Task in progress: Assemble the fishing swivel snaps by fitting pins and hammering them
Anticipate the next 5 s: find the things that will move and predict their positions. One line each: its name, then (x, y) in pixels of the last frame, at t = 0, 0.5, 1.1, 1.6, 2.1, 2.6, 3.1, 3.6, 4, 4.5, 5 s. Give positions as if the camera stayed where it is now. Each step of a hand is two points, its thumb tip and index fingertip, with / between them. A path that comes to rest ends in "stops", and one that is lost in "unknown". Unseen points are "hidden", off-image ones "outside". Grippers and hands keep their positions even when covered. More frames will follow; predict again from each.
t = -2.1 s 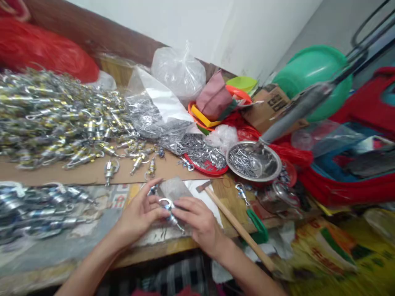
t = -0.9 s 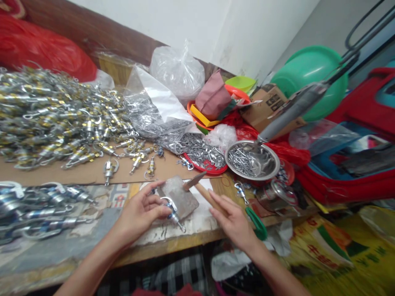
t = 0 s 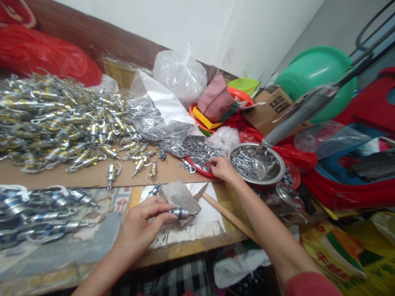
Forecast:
wooden-handled hammer: (230, 216) (230, 216) (230, 216) (230, 216) (230, 216) (230, 216) (230, 216) (234, 212) (221, 229) (224, 213) (236, 224)
silver and blue swivel snap: (179, 213) (175, 211) (180, 215) (174, 215) (174, 220) (175, 218) (174, 219) (175, 219) (175, 219) (174, 216) (177, 216)
left hand: (174, 213)/(178, 210) (177, 214)/(181, 204) (176, 215)/(179, 220) (175, 215)/(170, 192) (175, 212)/(168, 187) (174, 211)/(164, 181) (174, 211)/(164, 181) (175, 212)/(164, 181) (175, 212)/(162, 181) (171, 213)/(173, 213) (174, 216)/(178, 216)
right hand: (211, 167)/(207, 165) (178, 213)/(178, 212) (193, 228)/(178, 224) (196, 189)/(189, 183) (211, 168)/(205, 160) (181, 211)/(177, 213) (187, 198)/(180, 194) (224, 208)/(220, 197) (216, 233)/(198, 210) (213, 184)/(208, 183) (210, 164)/(207, 164)

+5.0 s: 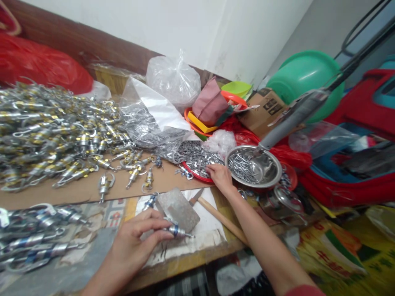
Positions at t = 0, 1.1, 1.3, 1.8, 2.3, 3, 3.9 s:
wooden-handled hammer: (225, 221) (225, 221) (225, 221) (225, 221) (225, 221) (225, 221) (231, 232)
left hand: (171, 231)/(176, 230) (173, 236)/(178, 232) (170, 232)/(172, 233) (170, 232)/(173, 234) (172, 228)/(162, 199) (169, 230)/(158, 192) (169, 231)/(159, 193)
right hand: (208, 169)/(204, 169) (181, 232)/(182, 208) (180, 248)/(180, 228) (187, 240)/(173, 239) (210, 175)/(207, 168) (184, 212)/(173, 216) (212, 216)/(207, 198)

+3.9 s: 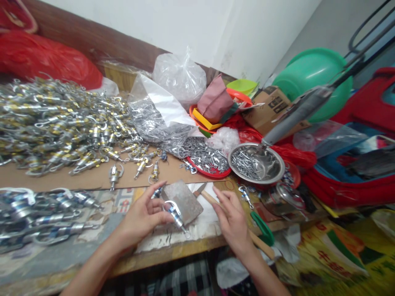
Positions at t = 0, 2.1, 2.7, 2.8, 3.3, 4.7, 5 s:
wooden-handled hammer: (232, 220) hidden (244, 224) stops
silver and blue swivel snap: hidden hidden (170, 186) (175, 196) (177, 210) (177, 217) (181, 217)
left hand: (174, 216)/(164, 184) (121, 176)/(113, 164) (176, 189)/(170, 180) (178, 199)/(173, 192) (176, 212)/(173, 200) (177, 222)/(180, 218) (176, 221)/(176, 219)
right hand: (214, 206)/(210, 189) (194, 174)/(189, 177) (208, 168)/(202, 165) (211, 168)/(207, 166) (203, 168)/(200, 166) (184, 215)/(177, 220) (185, 225)/(180, 216)

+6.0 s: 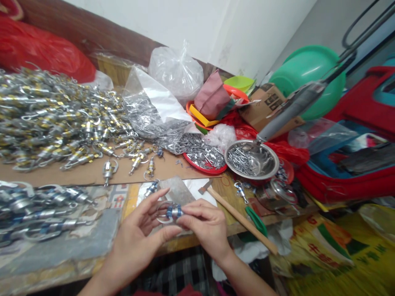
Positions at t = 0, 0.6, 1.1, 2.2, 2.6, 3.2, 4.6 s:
wooden-handled hammer: (239, 217) (239, 217) (239, 217) (239, 217) (239, 217) (225, 209) hidden
left hand: (175, 219)/(167, 192) (173, 209)/(167, 184) (171, 211)/(162, 181) (172, 210)/(165, 182) (171, 210)/(165, 181) (172, 211)/(164, 181) (168, 205)/(168, 195)
right hand: (177, 219)/(178, 213) (177, 164)/(175, 166) (176, 161)/(172, 161) (184, 217)/(167, 209) (193, 216)/(180, 200) (225, 215)/(218, 199) (178, 164)/(172, 165)

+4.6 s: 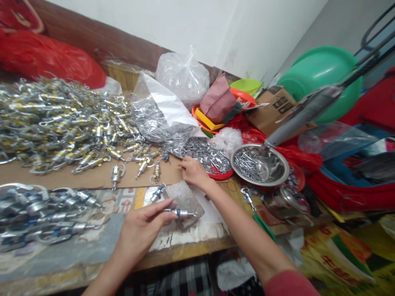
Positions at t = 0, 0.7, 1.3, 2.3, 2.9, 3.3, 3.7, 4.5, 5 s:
wooden-handled hammer: hidden (249, 229) (249, 229) (249, 229) (249, 229) (246, 228) (241, 219) (239, 219) (244, 224)
silver and blue swivel snap: (180, 213) (178, 214) (178, 215) (176, 217) (172, 212) (176, 217) (177, 217) (176, 216) (181, 218)
left hand: (175, 212)/(175, 201) (176, 215)/(179, 207) (173, 212)/(176, 211) (177, 217)/(171, 188) (176, 216)/(171, 188) (176, 215)/(170, 188) (176, 217)/(170, 188) (178, 215)/(175, 202) (179, 213)/(181, 216)
right hand: (184, 169)/(178, 169) (184, 216)/(189, 197) (191, 221)/(177, 218) (192, 173)/(187, 173) (181, 218)/(170, 211) (219, 210)/(210, 196) (235, 217)/(232, 210) (232, 219)/(227, 204) (197, 178)/(190, 173)

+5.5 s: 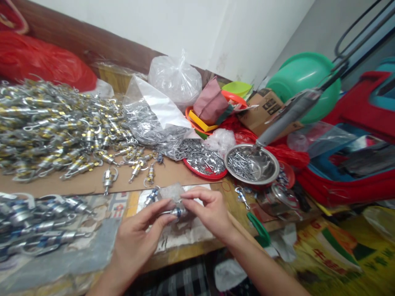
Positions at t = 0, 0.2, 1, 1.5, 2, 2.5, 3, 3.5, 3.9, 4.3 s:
silver and blue swivel snap: (177, 212) (174, 213) (178, 216) (177, 219) (172, 219) stops
left hand: (171, 214)/(172, 202) (171, 217)/(173, 201) (175, 218)/(178, 213) (173, 218)/(176, 218) (172, 215)/(163, 194) stops
right hand: (184, 196)/(179, 194) (180, 213)/(176, 211) (184, 226)/(180, 215) (191, 228)/(178, 226) (202, 175)/(198, 171) (206, 168)/(201, 164) (170, 209)/(165, 201) (185, 209)/(175, 210) (167, 209)/(165, 208) (203, 194)/(199, 188)

